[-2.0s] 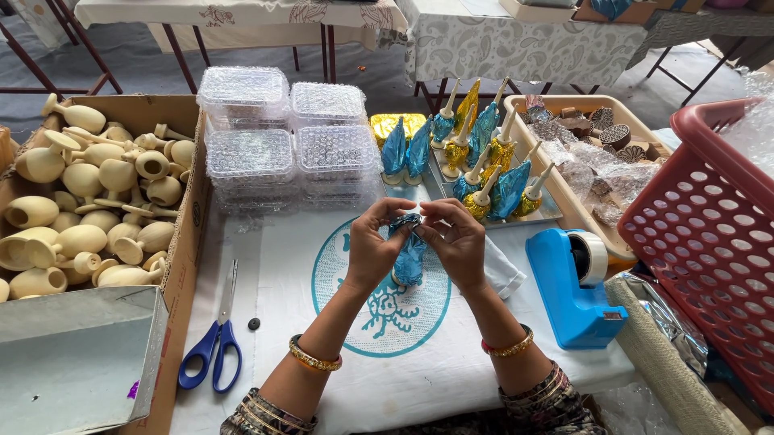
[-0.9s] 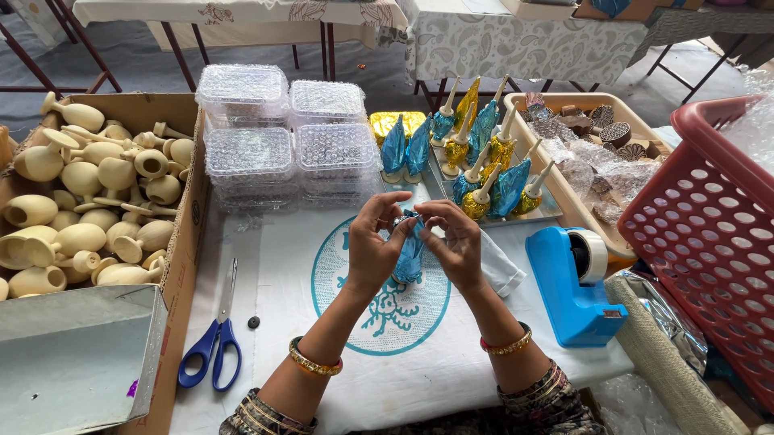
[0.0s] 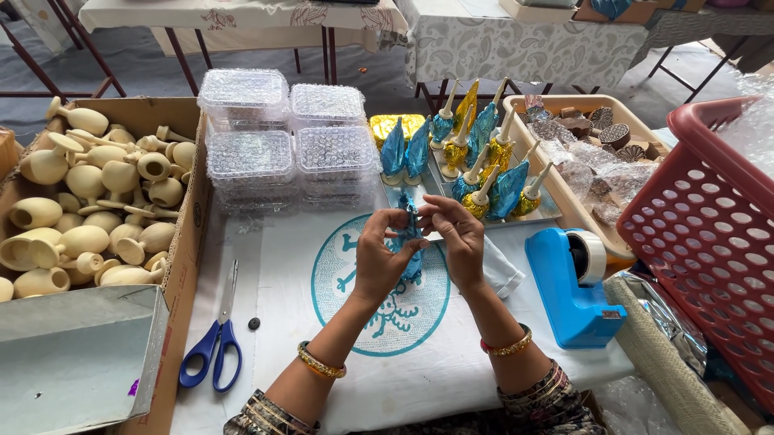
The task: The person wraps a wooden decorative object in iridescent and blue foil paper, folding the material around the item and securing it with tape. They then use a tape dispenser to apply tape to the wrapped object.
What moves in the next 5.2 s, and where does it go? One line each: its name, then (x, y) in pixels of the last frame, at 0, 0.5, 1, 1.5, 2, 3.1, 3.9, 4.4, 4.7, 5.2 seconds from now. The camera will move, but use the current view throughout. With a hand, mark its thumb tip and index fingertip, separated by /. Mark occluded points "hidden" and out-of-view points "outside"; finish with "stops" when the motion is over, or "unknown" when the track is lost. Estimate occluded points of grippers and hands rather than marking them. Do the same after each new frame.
wooden ornament wrapped in blue foil: (410, 242) (401, 238) (393, 244) (393, 237) (393, 244) (395, 244) (396, 229) stops
strip of clear tape: hidden hidden hidden hidden hidden hidden (598, 282) (600, 282) (611, 330) (605, 332)
left hand: (429, 239)/(412, 222) (407, 229)/(407, 221) (401, 222)/(397, 222) (399, 216)/(393, 218) (403, 221)/(400, 219) (403, 219)/(395, 209) (507, 305)/(512, 305) (594, 322)/(597, 283) (591, 316)/(604, 286) (589, 314)/(611, 297)
right hand: (440, 214)/(428, 198) (422, 221)/(424, 207) (405, 234)/(407, 212) (410, 226)/(416, 211) (406, 232)/(408, 212) (485, 250)/(489, 237) (602, 290)/(619, 265) (606, 296)/(655, 255) (609, 321)/(668, 278) (599, 321)/(641, 287)

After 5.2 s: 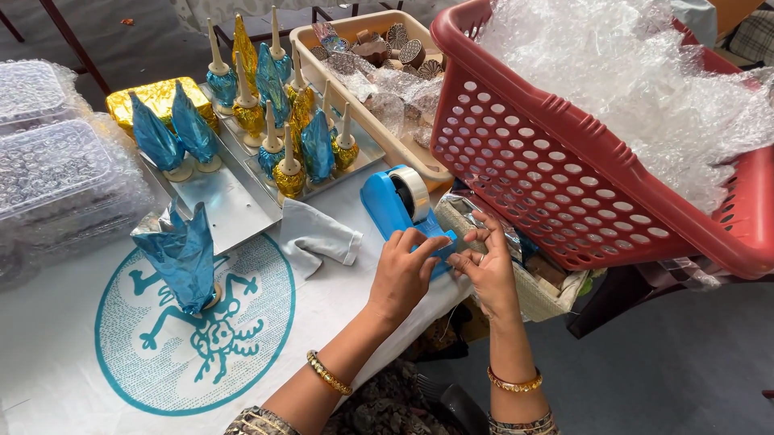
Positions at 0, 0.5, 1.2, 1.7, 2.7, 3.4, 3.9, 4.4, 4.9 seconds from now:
wooden ornament wrapped in blue foil: (181, 260) (181, 260) (181, 260) (181, 260) (181, 260) (208, 268) stops
strip of clear tape: (456, 268) hidden hidden hidden (330, 319) (245, 308) (239, 297) hidden hidden
left hand: (436, 262)/(447, 240) (434, 264)/(440, 221) (423, 265)/(436, 227) (422, 276)/(440, 231) (328, 314)/(327, 311) (215, 313)/(183, 266) (234, 309)/(195, 255) (236, 307)/(199, 258) (216, 312)/(199, 261)
right hand: (448, 260)/(473, 214) (450, 259)/(479, 216) (445, 257)/(468, 228) (449, 264)/(458, 228) (326, 320)/(336, 278) (252, 306)/(249, 302) (244, 295)/(245, 292) (242, 301)/(245, 291) (254, 292)/(257, 288)

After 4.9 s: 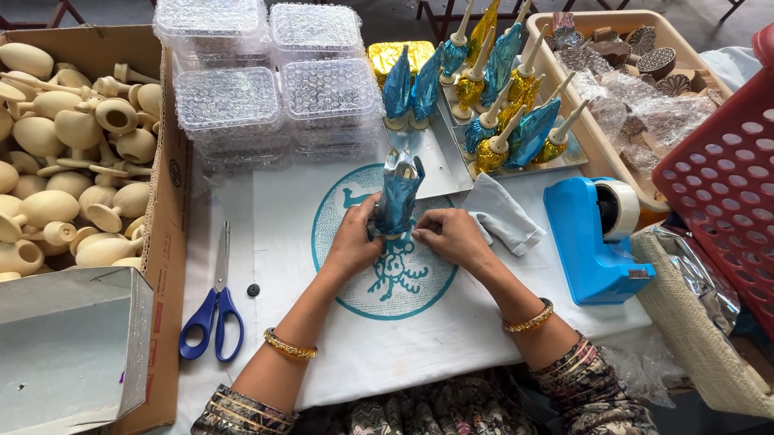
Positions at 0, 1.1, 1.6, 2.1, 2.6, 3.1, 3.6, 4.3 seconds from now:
left hand: (380, 240)/(382, 193) (377, 243)/(379, 200) (386, 238)/(377, 209) (385, 235)/(376, 210) (393, 237)/(377, 211) (378, 235)/(375, 194) (401, 212)/(411, 137) (394, 178)/(398, 170)
right hand: (415, 235)/(417, 233) (396, 244)/(396, 245) (397, 243)/(397, 245) (399, 245)/(397, 243) (410, 237)/(426, 226) (420, 229)/(433, 195) (413, 180)/(412, 163) (407, 173)/(404, 171)

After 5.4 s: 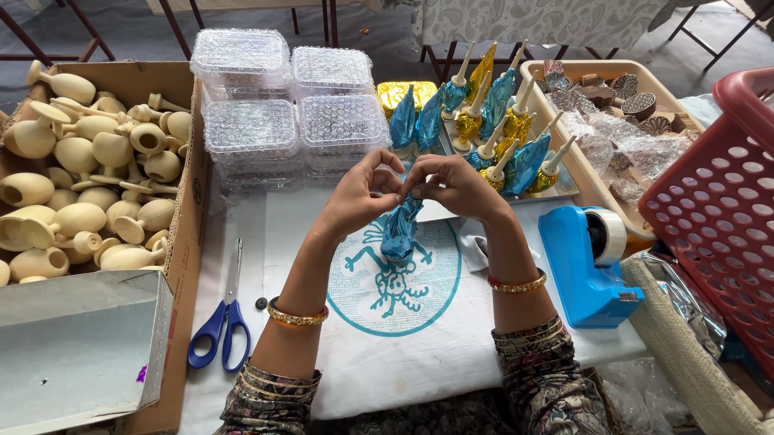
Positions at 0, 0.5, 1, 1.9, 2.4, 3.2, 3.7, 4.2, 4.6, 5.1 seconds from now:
left hand: (405, 197)/(400, 173) (409, 201)/(403, 181) (410, 200)/(407, 194) (414, 198)/(419, 175) (408, 194)/(401, 160) (400, 211)/(408, 188) (388, 192)/(391, 175) (415, 225)/(410, 199) (410, 212)/(406, 207) (416, 219)/(408, 209)
right hand: (408, 194)/(406, 191) (422, 184)/(429, 176) (414, 206)/(414, 191) (410, 206)/(413, 194) (408, 205)/(409, 196) (408, 209)/(409, 199) (403, 223)/(426, 157) (407, 213)/(422, 165) (423, 202)/(424, 171) (412, 201)/(414, 181)

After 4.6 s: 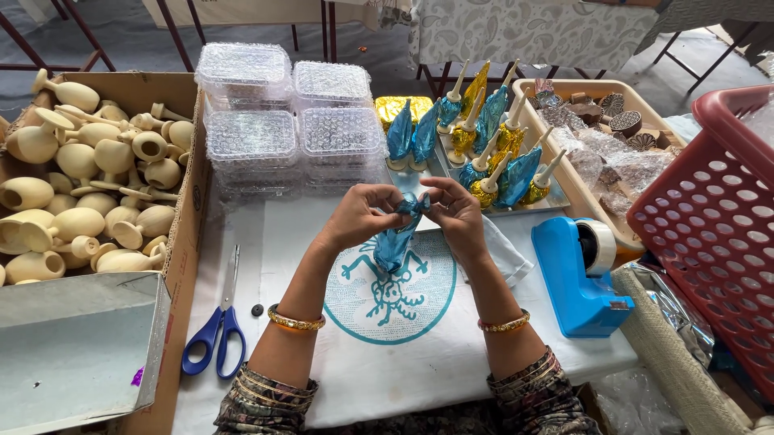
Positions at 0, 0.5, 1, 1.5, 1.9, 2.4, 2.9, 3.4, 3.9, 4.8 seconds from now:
left hand: (409, 218)/(405, 214) (415, 225)/(407, 215) (409, 225)/(400, 215) (408, 225)/(397, 213) (384, 222)/(402, 181) (389, 204)/(396, 180) (388, 208)/(396, 146) (379, 192)/(395, 156) (405, 191)/(405, 191) (398, 193)/(402, 194)
right hand: (421, 209)/(422, 180) (410, 208)/(413, 189) (410, 209)/(414, 197) (403, 231)/(403, 211) (401, 226)/(401, 210) (400, 223)/(400, 206) (400, 222)/(398, 203) (396, 225)/(402, 189) (397, 223)/(408, 192) (395, 224)/(417, 177)

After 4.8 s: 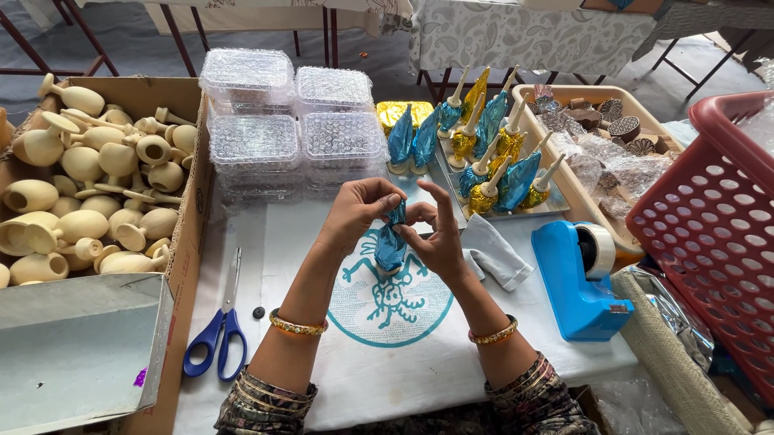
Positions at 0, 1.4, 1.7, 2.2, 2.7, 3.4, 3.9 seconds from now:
left hand: (399, 198)/(402, 199) (403, 215)/(401, 207) (398, 209)/(399, 206) (400, 210)/(405, 205) (401, 204)/(397, 194) (403, 209)/(404, 182) (407, 211)/(405, 184)
right hand: (395, 228)/(417, 183) (396, 226)/(401, 200) (394, 231)/(398, 204) (395, 229)/(399, 203) (397, 226)/(403, 200) (398, 227)/(403, 196) (407, 217)/(405, 200)

